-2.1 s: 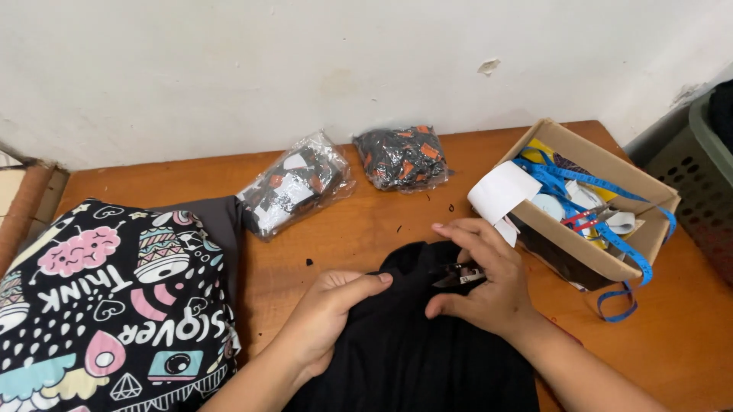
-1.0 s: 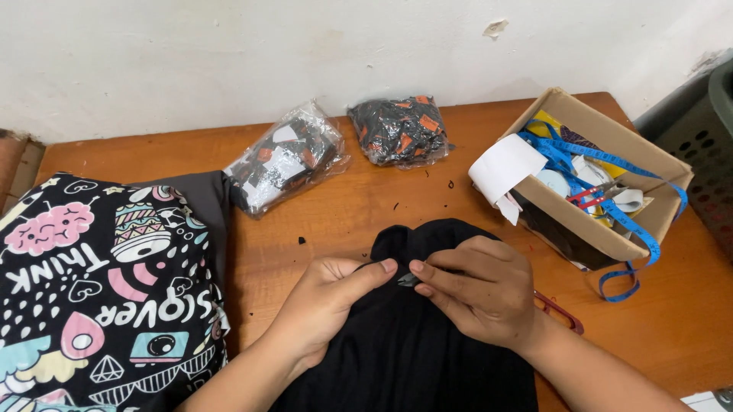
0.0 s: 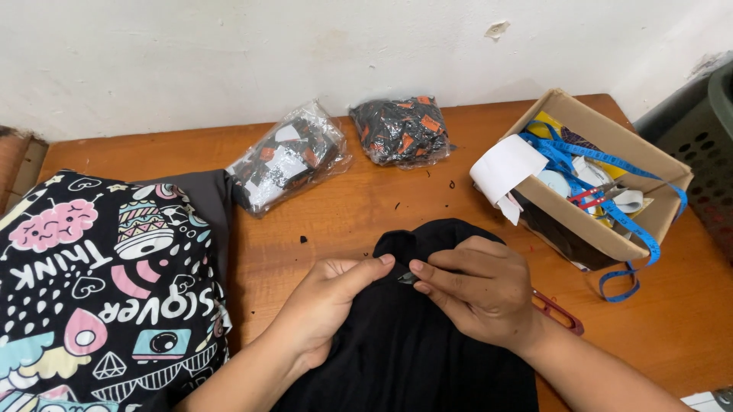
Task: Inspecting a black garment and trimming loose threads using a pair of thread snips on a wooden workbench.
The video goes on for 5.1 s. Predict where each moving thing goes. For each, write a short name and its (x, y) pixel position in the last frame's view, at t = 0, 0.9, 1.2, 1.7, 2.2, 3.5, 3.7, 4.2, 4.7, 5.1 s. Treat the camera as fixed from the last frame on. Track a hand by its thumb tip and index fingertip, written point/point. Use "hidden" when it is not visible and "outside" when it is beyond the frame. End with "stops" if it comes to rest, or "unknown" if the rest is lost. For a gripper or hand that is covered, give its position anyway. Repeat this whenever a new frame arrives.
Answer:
left hand: (393, 258)/(373, 292) (394, 260)/(378, 290) (393, 259)/(389, 283) (396, 259)/(363, 294) (395, 262)/(367, 299) (398, 263)/(374, 297) (398, 262)/(364, 298) (398, 262)/(349, 296) (399, 262)/(343, 294) (399, 263)/(343, 293)

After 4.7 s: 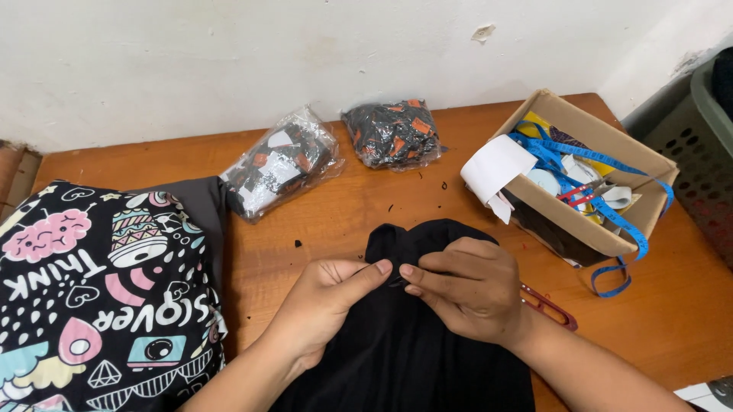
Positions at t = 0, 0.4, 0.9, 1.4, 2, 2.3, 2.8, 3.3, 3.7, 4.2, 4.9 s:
black thread snips: (418, 282) (417, 282) (416, 282) (415, 283) (413, 284) (413, 285) (411, 285) (449, 281) (434, 287) (497, 240) (488, 244)
left hand: (391, 263)/(336, 296) (392, 264)/(337, 295) (391, 263)/(334, 294) (391, 263)/(339, 296) (391, 263)/(336, 295) (392, 264)/(338, 296) (391, 262)/(338, 297) (384, 255)/(368, 298) (387, 255)/(346, 298) (361, 283)/(365, 283) (357, 263)/(362, 275)
right hand: (406, 281)/(402, 271) (404, 281)/(400, 272) (403, 281)/(401, 272) (402, 282)/(399, 276) (400, 287)/(398, 276) (400, 286)/(399, 278) (398, 286)/(397, 276) (414, 310)/(410, 263) (399, 287)/(392, 252) (458, 229)/(466, 253) (452, 226)/(457, 257)

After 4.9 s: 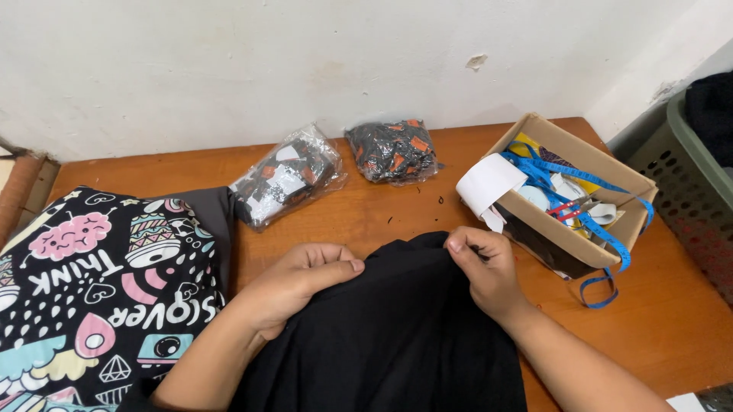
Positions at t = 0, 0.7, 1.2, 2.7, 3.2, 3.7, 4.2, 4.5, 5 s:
black garment: (395, 334) (401, 338) (395, 335) (399, 344) (398, 343) (390, 345) (374, 358) (379, 359) (387, 362)
black thread snips: (481, 253) (453, 282) (485, 251) (472, 250) (469, 249) (441, 283) (388, 311) (390, 315) (390, 317)
left hand: (359, 269)/(363, 281) (394, 289)/(397, 305) (366, 294)/(356, 305) (367, 324)/(363, 322) (362, 301)/(365, 310) (370, 292)/(359, 310) (370, 288)/(365, 298) (376, 292)/(372, 303) (377, 295)/(370, 312)
right hand: (448, 235)/(452, 265) (418, 282)/(432, 290) (459, 229)/(467, 266) (441, 228)/(451, 268) (441, 228)/(448, 267) (444, 246)/(437, 271) (379, 267)/(407, 303) (383, 272)/(410, 307) (390, 275)/(420, 310)

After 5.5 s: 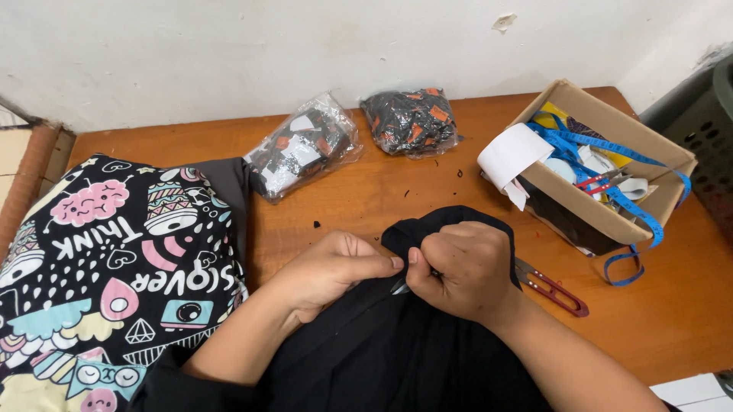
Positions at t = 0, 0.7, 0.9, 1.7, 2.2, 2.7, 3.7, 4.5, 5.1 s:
right hand: (415, 242)/(444, 278) (411, 247)/(440, 281) (411, 247)/(441, 280) (408, 248)/(436, 282) (410, 247)/(436, 281) (407, 249)/(434, 282) stops

